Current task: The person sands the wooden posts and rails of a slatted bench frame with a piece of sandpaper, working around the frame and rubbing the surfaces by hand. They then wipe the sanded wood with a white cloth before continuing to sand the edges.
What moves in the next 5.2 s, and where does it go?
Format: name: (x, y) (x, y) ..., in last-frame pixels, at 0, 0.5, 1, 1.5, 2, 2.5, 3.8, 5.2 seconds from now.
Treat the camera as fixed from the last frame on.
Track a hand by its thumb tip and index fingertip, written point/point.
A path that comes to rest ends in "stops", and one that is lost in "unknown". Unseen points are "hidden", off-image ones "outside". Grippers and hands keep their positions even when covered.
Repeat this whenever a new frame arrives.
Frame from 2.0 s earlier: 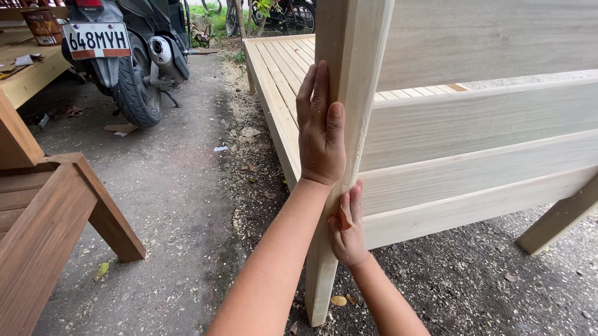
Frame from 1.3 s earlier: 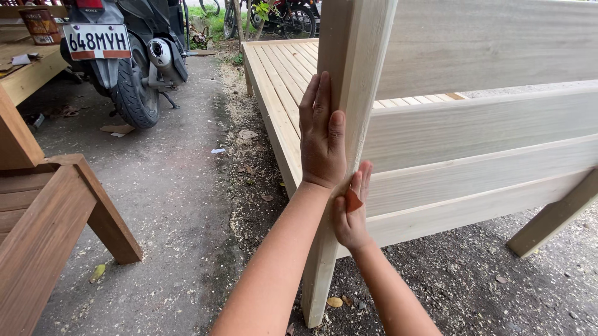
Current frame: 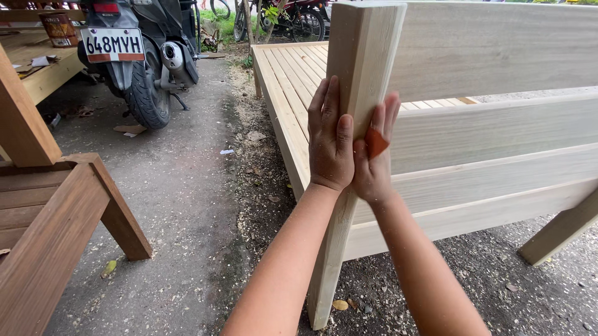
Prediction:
orange sandpaper with white backing: (376, 143) (359, 203) (350, 217) (366, 169) (391, 75) (375, 117) (397, 41) (390, 60)
right hand: (362, 140)/(383, 105) (344, 195)/(364, 166) (338, 208)/(351, 181) (353, 165)/(370, 135) (371, 96)/(391, 65) (362, 118)/(376, 83) (375, 64)/(392, 36) (373, 76)/(398, 40)

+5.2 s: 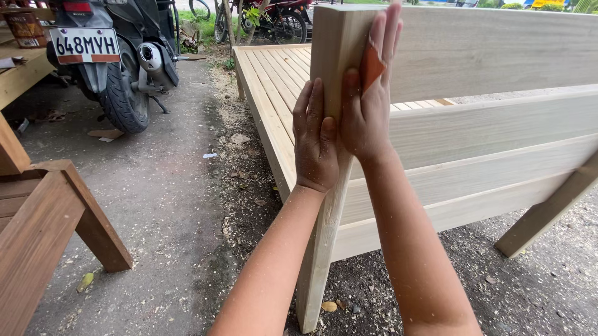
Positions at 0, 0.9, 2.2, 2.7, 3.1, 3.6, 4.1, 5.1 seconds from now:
left hand: (325, 119)/(317, 84) (262, 143)/(245, 115) (272, 152)/(266, 114) (266, 136)/(261, 97) (263, 159)/(256, 123) (271, 151)/(267, 117) (270, 156)/(267, 119) (271, 144)/(270, 106)
right hand: (356, 81)/(379, 46) (312, 193)/(312, 166) (318, 144)/(329, 117) (333, 22)/outside (309, 211)/(312, 185) (320, 127)/(340, 97) (323, 56)/(338, 16) (324, 65)/(346, 21)

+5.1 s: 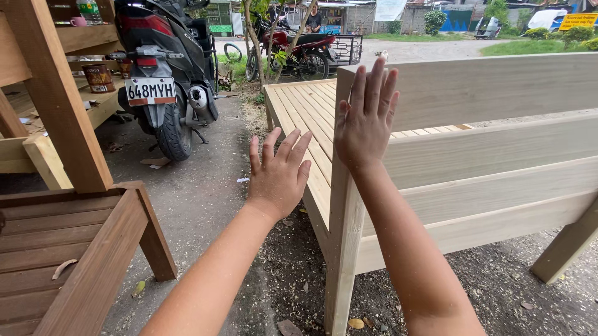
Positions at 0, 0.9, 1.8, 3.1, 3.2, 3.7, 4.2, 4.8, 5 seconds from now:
orange sandpaper with white backing: hidden (349, 175) hidden (367, 104) (362, 143) (366, 136) (354, 233) (353, 149) (344, 226)
left hand: (305, 164)/(305, 135) (308, 183)/(306, 157) (313, 196)/(311, 172) (314, 173)/(315, 152) (315, 177)/(315, 158) (299, 180)/(300, 163) (312, 194)/(313, 179) (300, 178)/(300, 163) (299, 201)/(299, 186)
right hand: (347, 103)/(363, 71) (340, 174)/(364, 155) (336, 208)/(360, 190) (355, 111)/(386, 84) (346, 150)/(374, 130) (356, 147)/(377, 127) (348, 234)/(365, 215) (335, 160)/(343, 138) (331, 229)/(331, 210)

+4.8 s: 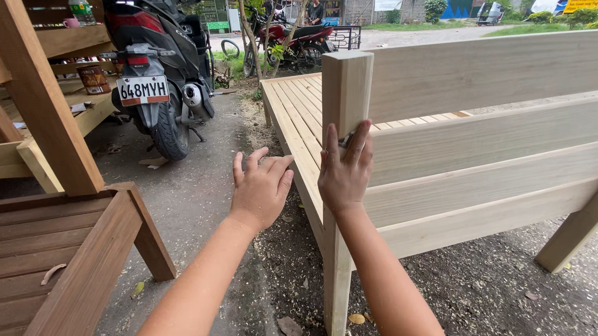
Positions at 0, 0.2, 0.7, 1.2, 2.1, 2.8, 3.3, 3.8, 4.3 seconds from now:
orange sandpaper with white backing: (345, 141) (340, 221) (360, 82) (352, 193) (358, 110) (349, 205) (358, 137) (354, 197) (350, 238)
left hand: (290, 173)/(290, 158) (291, 197)/(290, 182) (292, 180)/(293, 164) (285, 202)/(286, 193) (290, 177)/(286, 154) (282, 190)/(278, 167) (288, 188)/(285, 169) (279, 221)/(278, 201) (291, 228)/(288, 210)
right hand: (327, 153)/(333, 130) (327, 224)/(325, 205) (330, 97)/(341, 63) (329, 200)/(346, 183) (335, 126)/(341, 96) (329, 213)/(331, 194) (335, 155)/(338, 133) (333, 200)/(338, 182) (330, 243)/(333, 230)

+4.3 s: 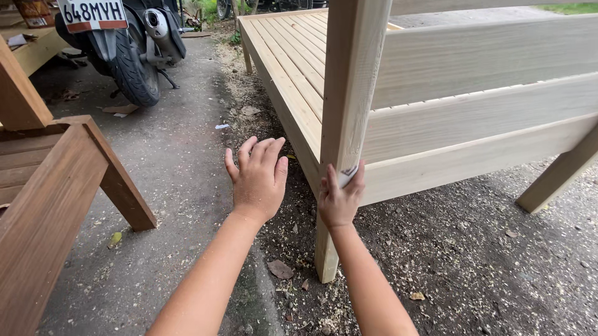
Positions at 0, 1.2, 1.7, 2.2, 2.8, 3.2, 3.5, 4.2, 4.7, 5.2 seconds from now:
orange sandpaper with white backing: (347, 175) (360, 123) (345, 149) (338, 202) (343, 164) (355, 103) (346, 159) (345, 133) (355, 112) (335, 220)
left hand: (284, 161)/(280, 141) (282, 165)/(278, 145) (269, 173)/(270, 156) (283, 175)/(278, 154) (283, 175)/(278, 155) (267, 167)/(262, 148) (274, 169)/(271, 153) (273, 175)/(271, 162) (261, 179)/(259, 165) (274, 193)/(271, 178)
right hand: (325, 182)/(329, 166) (324, 133)/(350, 107) (323, 157)/(346, 131) (318, 203)/(335, 188) (321, 173)/(331, 157) (329, 119)/(354, 93) (323, 166)/(341, 149) (324, 143)/(328, 131) (330, 124)/(346, 104) (317, 220)/(322, 206)

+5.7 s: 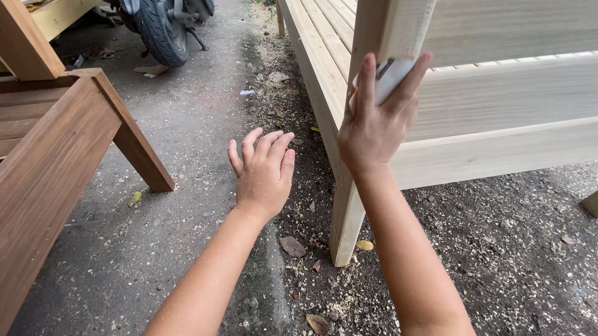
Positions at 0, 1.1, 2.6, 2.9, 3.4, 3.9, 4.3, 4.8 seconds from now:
orange sandpaper with white backing: (389, 77) (355, 206) (353, 231) (361, 184) (356, 228) (380, 143) (376, 156) (372, 170)
left hand: (289, 153)/(288, 137) (275, 180)/(273, 165) (283, 207)/(280, 192) (293, 210)/(291, 196) (291, 208)/(290, 195) (291, 195)/(287, 177) (286, 165)/(282, 144) (293, 173)/(290, 153)
right hand: (361, 97)/(371, 72) (336, 205)/(338, 190) (337, 225)/(358, 222) (356, 179)/(381, 173) (337, 222)/(362, 217) (358, 153)/(372, 138) (360, 119)/(371, 100) (345, 169)/(364, 158)

